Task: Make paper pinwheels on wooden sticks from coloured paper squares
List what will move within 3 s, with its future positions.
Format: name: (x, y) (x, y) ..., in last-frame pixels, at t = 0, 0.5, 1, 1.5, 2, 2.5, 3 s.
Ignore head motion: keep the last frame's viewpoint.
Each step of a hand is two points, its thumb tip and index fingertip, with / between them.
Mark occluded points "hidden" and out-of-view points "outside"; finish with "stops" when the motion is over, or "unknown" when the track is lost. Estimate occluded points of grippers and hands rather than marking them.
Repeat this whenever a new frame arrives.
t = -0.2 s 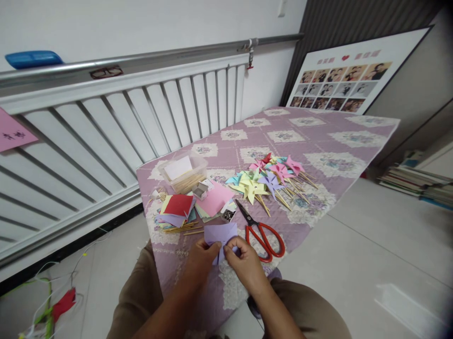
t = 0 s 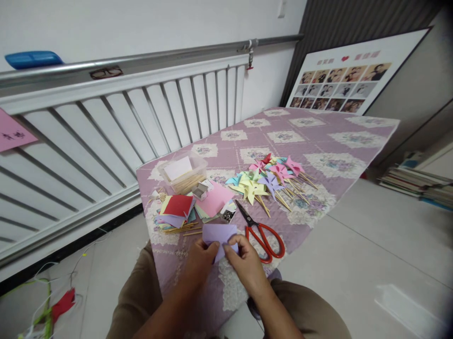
lavender paper square: (220, 239) (222, 245) (223, 246) (229, 238) (231, 232) (229, 229) (214, 238)
left hand: (217, 243)/(219, 243) (218, 247)/(221, 247) (216, 248)/(220, 249) (218, 240)/(221, 235) (231, 242)/(226, 235) (225, 233)/(224, 235) (212, 235)/(212, 232)
right hand: (226, 243)/(231, 245) (223, 247)/(221, 245) (219, 247)/(217, 236) (227, 239)/(226, 234) (229, 233)/(228, 226) (228, 230)/(227, 224) (223, 237)/(226, 234)

